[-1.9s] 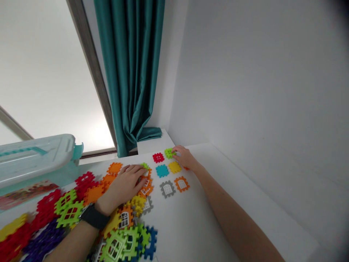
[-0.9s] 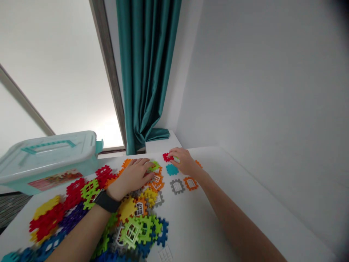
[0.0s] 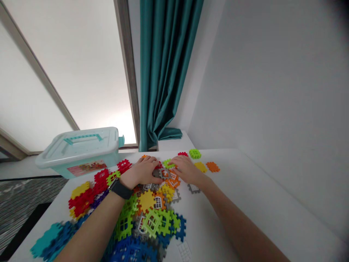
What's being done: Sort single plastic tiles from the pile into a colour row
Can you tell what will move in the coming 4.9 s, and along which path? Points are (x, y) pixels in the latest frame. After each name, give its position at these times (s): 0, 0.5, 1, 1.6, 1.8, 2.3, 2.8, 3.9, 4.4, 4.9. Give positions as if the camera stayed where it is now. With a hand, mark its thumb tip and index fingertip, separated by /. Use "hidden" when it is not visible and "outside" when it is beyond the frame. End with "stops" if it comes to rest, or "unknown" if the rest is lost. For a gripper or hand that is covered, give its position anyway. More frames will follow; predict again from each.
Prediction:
lime green plastic tile: (168, 164) (168, 163) (167, 161) (166, 154) (166, 154) (167, 156) (167, 157) (168, 163) (169, 160) (167, 158)
left hand: (162, 183)/(160, 167) (160, 184)/(158, 168) (162, 171)/(158, 160) (161, 161)/(162, 150) (162, 162)/(163, 151) (163, 163)/(163, 150) (163, 163)/(163, 152) (164, 159)/(161, 168) (166, 162)/(164, 166) (163, 165)/(163, 154)
right hand: (173, 170)/(169, 168) (173, 168)/(170, 167) (172, 165)/(170, 165) (170, 161)/(168, 154) (172, 162)/(168, 155) (173, 163)/(169, 157) (173, 163)/(170, 158) (173, 159)/(171, 160) (174, 159)/(171, 160) (173, 165)/(170, 158)

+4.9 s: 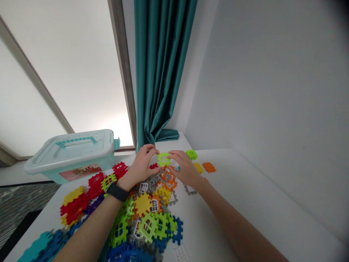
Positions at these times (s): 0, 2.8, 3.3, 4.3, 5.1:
lime green plastic tile: (164, 159) (192, 153) stops
orange tile with white window: (167, 170) (167, 170) (167, 170) (167, 168) (165, 163)
left hand: (159, 167)/(159, 156) (164, 169)/(165, 165) (162, 172)/(163, 169) (162, 175)/(161, 176) (161, 171)/(162, 156)
right hand: (169, 167)/(166, 160) (194, 154)/(194, 151) (172, 169)/(171, 166) (170, 175)/(168, 169) (171, 169)/(166, 160)

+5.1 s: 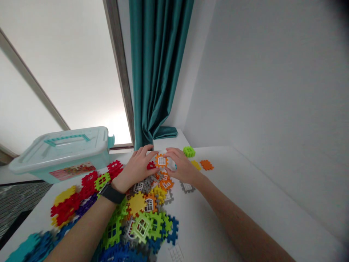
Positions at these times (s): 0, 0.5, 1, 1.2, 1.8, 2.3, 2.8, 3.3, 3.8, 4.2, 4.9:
left hand: (157, 169)/(158, 154) (158, 162)/(158, 149) (159, 163)/(160, 150) (160, 163)/(160, 150) (159, 158)/(160, 161) (160, 164)/(160, 153) (160, 164)/(160, 153) (160, 163)/(158, 157) (156, 164)/(160, 157) (156, 162)/(160, 155) (154, 159)/(155, 159)
right hand: (167, 167)/(162, 158) (171, 157)/(167, 148) (169, 156)/(165, 152) (171, 161)/(160, 157) (168, 156)/(163, 150) (170, 156)/(165, 151) (169, 163)/(163, 153) (166, 163)/(164, 155) (168, 168)/(160, 157) (168, 167)/(162, 158) (168, 164)/(163, 159)

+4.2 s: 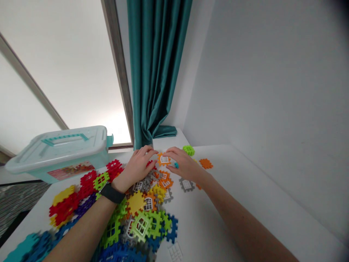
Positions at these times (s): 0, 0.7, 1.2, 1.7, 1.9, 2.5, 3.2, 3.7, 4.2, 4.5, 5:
orange tile with white window: (164, 159) (161, 156) (162, 160) (164, 160) (168, 161) (183, 173) (201, 179) stops
left hand: (155, 161)/(159, 154) (154, 158)/(154, 158) (155, 158)/(156, 158) (162, 168)/(160, 158) (166, 169)/(163, 160) (180, 182)/(175, 171) (173, 179)/(174, 173) (171, 179)/(174, 173) (171, 180)/(174, 174) (170, 180)/(172, 174) (142, 168)/(145, 162)
right hand: (168, 166)/(161, 157) (167, 163)/(162, 158) (166, 167)/(160, 157) (168, 167)/(164, 159) (172, 168)/(168, 160) (187, 181)/(184, 171) (206, 187)/(201, 179) (205, 188)/(200, 180) (205, 188)/(200, 180) (206, 186)/(201, 177) (176, 185)/(169, 182)

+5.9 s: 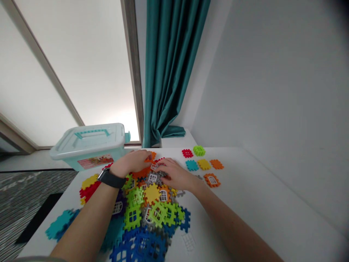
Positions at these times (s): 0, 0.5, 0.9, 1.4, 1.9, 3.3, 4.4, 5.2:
grey tile with white window: (156, 167) (156, 167) (156, 167) (163, 159) (164, 156) (168, 156) (169, 151) (171, 156)
left hand: (150, 162)/(151, 161) (151, 161)/(153, 158) (152, 161)/(153, 157) (162, 161)/(164, 159) (163, 155)/(166, 149) (168, 155)/(168, 150) (166, 158)/(166, 147) (169, 154)/(167, 160)
right hand: (162, 180)/(153, 174) (159, 180)/(152, 174) (158, 179)/(153, 178) (170, 166)/(166, 162) (174, 160)/(168, 155) (173, 163)/(169, 152) (179, 158)/(177, 151) (177, 154)/(174, 155)

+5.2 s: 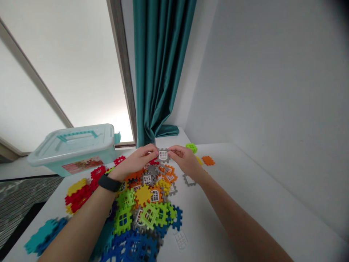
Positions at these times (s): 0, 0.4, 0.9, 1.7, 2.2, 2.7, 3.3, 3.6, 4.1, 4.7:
grey tile with white window: (163, 155) (164, 156) (163, 154) (162, 155) (166, 155) (170, 157) (190, 177) stops
left hand: (159, 153)/(157, 159) (158, 152)/(156, 161) (159, 149)/(161, 158) (160, 162)/(158, 155) (161, 162)/(161, 155) (167, 165)/(165, 158) (172, 176)/(172, 172) (171, 178)/(172, 172) stops
right hand: (168, 153)/(165, 154) (167, 151)/(163, 154) (169, 151)/(164, 152) (169, 158)/(165, 153) (167, 162)/(165, 147) (173, 163)/(171, 152) (194, 184)/(192, 178) (193, 183)/(192, 178) (193, 184)/(192, 179) (194, 184)/(192, 181)

